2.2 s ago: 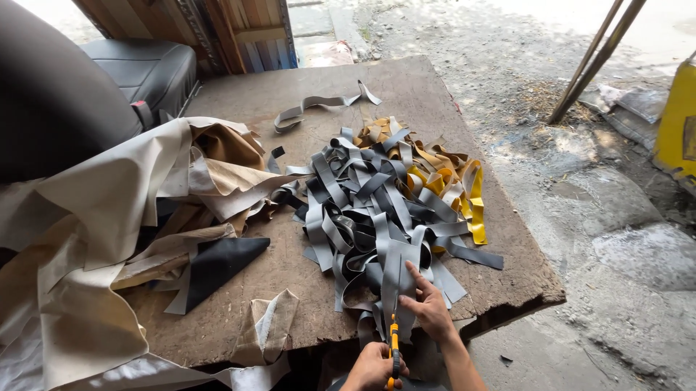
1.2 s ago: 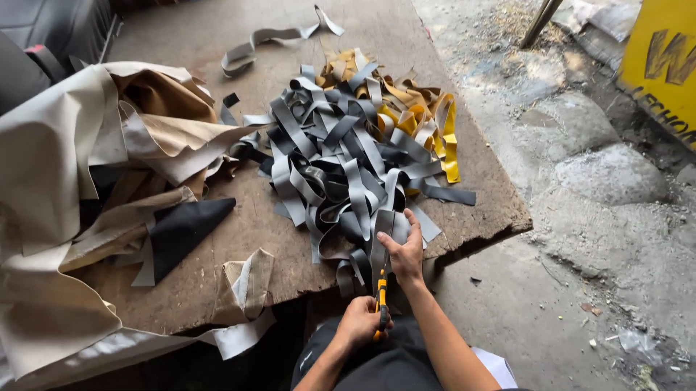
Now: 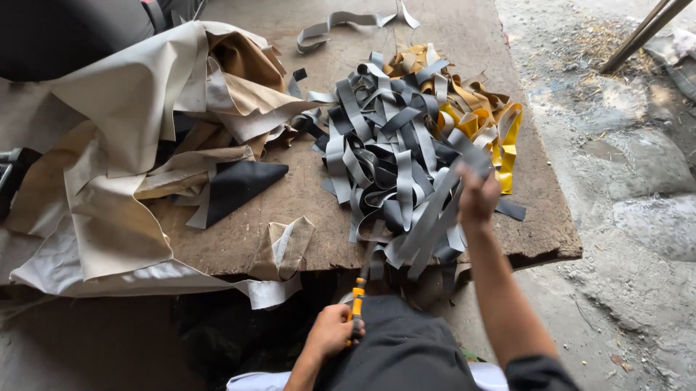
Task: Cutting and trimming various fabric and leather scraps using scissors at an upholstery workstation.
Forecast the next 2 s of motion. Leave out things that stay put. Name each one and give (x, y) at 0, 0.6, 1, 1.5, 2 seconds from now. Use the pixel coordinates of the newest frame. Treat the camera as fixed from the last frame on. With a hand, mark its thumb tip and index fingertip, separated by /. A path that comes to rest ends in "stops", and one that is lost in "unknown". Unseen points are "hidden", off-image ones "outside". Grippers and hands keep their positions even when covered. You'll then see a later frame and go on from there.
orange-handled scissors: (358, 295) (248, 351) (244, 355) (214, 359) (218, 358)
grey leather strip: (440, 206) (409, 212) hidden hidden hidden
left hand: (361, 327)/(358, 325) (259, 372)/(252, 373) (237, 374)/(226, 372) (231, 382)/(213, 388) (239, 378)/(214, 388)
right hand: (463, 167)/(469, 163) (386, 256)/(393, 220) (413, 218)/(414, 202) (312, 153)/(318, 131) (226, 215)/(213, 194)

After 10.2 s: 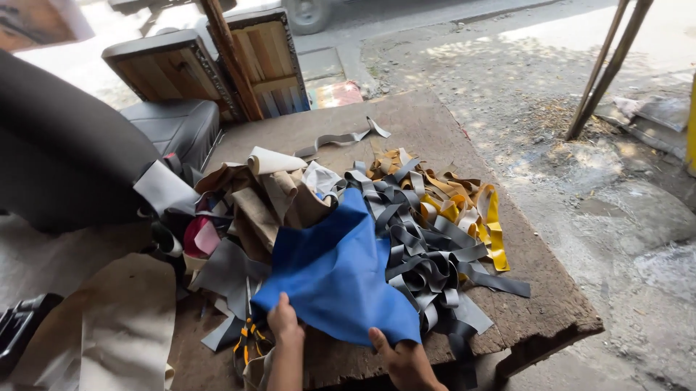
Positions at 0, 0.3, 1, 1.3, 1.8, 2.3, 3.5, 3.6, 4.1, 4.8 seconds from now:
orange-handled scissors: (249, 326) (249, 326) (249, 326) (249, 326) (249, 326) (249, 326) (264, 349) (262, 356) outside outside
large blue leather sheet: (339, 277) (336, 277) (401, 238) (401, 245) (404, 231) (386, 232) (405, 256) (405, 255) (406, 257) (395, 262)
left hand: (283, 294)/(289, 298) (262, 268)/(268, 274) (347, 381)/(351, 378) (313, 343)/(304, 332) (314, 224)/(313, 227) (311, 197)/(312, 194) (284, 369)/(257, 371) (280, 375)/(252, 379) outside outside
right hand: (370, 333)/(400, 358) (362, 337)/(374, 338) (511, 231)/(516, 232) (465, 299)/(465, 299) (421, 327)/(417, 325) (409, 224)/(395, 227) (387, 292)/(389, 301) (393, 289)/(381, 289) (381, 303)/(373, 310) (353, 317)/(353, 324)

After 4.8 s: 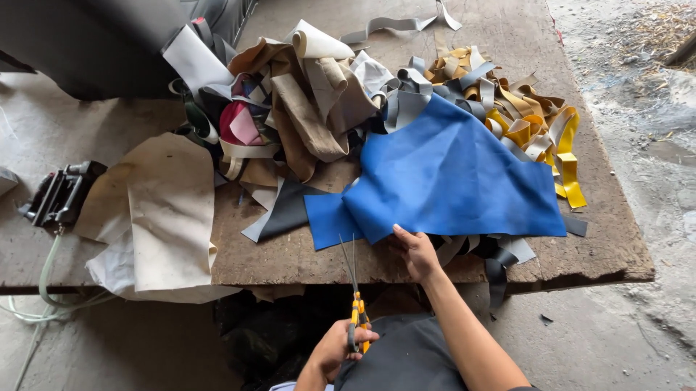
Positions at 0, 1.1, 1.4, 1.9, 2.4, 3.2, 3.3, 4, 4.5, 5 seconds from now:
orange-handled scissors: (357, 301) (407, 292) (405, 293) (398, 284) (387, 266) (360, 111) (363, 131) (345, 299) (348, 294) (409, 290)
large blue leather sheet: (448, 179) (459, 183) (463, 184) (460, 184) (460, 185) (495, 182) stops
blue leather offcut with grey back: hidden hidden hidden hidden hidden (356, 223) (358, 227) (364, 204) (447, 94) (412, 182)
left hand: (375, 335)/(373, 334) (414, 302)/(412, 317) (412, 314)/(412, 317) (402, 308)/(402, 313) (399, 290)/(393, 293) (363, 143)/(363, 148) (363, 166)/(364, 170) (370, 317)/(366, 313) (369, 309)/(364, 311) (414, 320)/(412, 332)
right hand: (394, 227)/(393, 233) (396, 234)/(393, 241) (396, 232)/(388, 238) (390, 235)/(390, 245) (382, 237)/(379, 265) (370, 273)/(374, 267) (367, 276)/(373, 276) (406, 191)/(410, 189) (472, 72)/(462, 58) (423, 242)/(409, 230)

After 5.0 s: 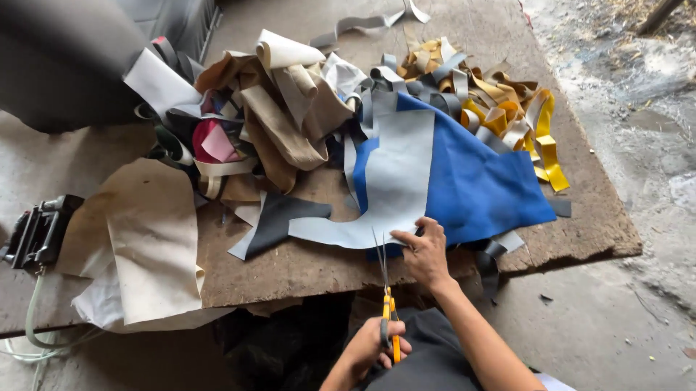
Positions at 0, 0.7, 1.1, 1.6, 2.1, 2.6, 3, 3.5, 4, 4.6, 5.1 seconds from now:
orange-handled scissors: (388, 302) (446, 313) (445, 306) (440, 308) (438, 310) (435, 312) (433, 301) (439, 297) (438, 289) (438, 275) (433, 259)
blue leather offcut with grey back: (389, 185) (405, 199) (404, 208) (403, 211) (406, 213) (407, 216) (410, 218) (409, 216) stops
left hand: (403, 326)/(404, 337) (470, 327)/(470, 353) (466, 331)/(467, 340) (459, 332)/(463, 340) (456, 337)/(454, 341) (449, 337)/(450, 342) (444, 329)/(446, 333) (454, 319)/(456, 324) (454, 315)/(456, 320) (458, 298)/(450, 303) (451, 281)/(445, 285)
right hand: (408, 243)/(392, 233) (447, 239)/(441, 223) (441, 256)/(438, 234) (435, 272)/(433, 238) (437, 283)/(440, 233) (436, 295)/(439, 240) (439, 307)/(445, 244) (441, 286)/(432, 287) (447, 288)/(432, 284) (449, 288)/(441, 283) (447, 293)/(436, 286)

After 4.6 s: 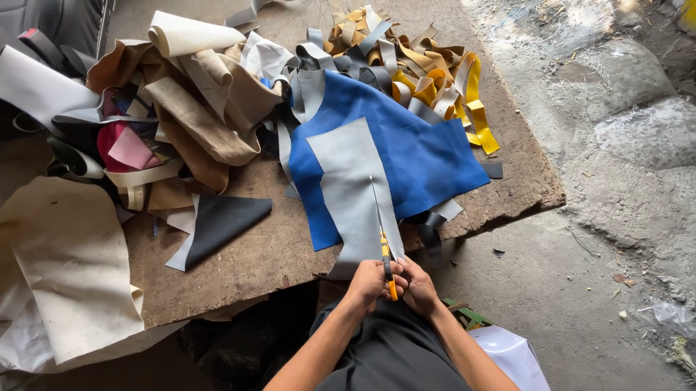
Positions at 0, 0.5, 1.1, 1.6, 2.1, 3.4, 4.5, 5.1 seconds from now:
orange-handled scissors: (385, 248) (378, 233) (372, 207) (358, 182) (348, 171) (355, 269) (345, 276) (368, 281)
blue leather offcut with grey back: (352, 190) (349, 190) (345, 183) (335, 178) (331, 180) (319, 153) (295, 150) (343, 170)
narrow blue strip with grey back: hidden hidden (386, 228) (375, 212) (371, 202) hidden hidden hidden
left hand: (405, 268)/(399, 273) (397, 252)/(393, 257) (384, 223)/(386, 227) (371, 197)/(372, 202) (363, 182)/(363, 188) (369, 303)/(374, 294) (367, 305)/(366, 290) (383, 318)/(379, 307)
right hand: (399, 258)/(392, 254) (398, 263)/(386, 258) (400, 265)/(385, 257) (398, 268)/(383, 267) (398, 269)/(385, 266) (353, 176)/(365, 150) (335, 167)/(329, 151) (367, 190)/(370, 144)

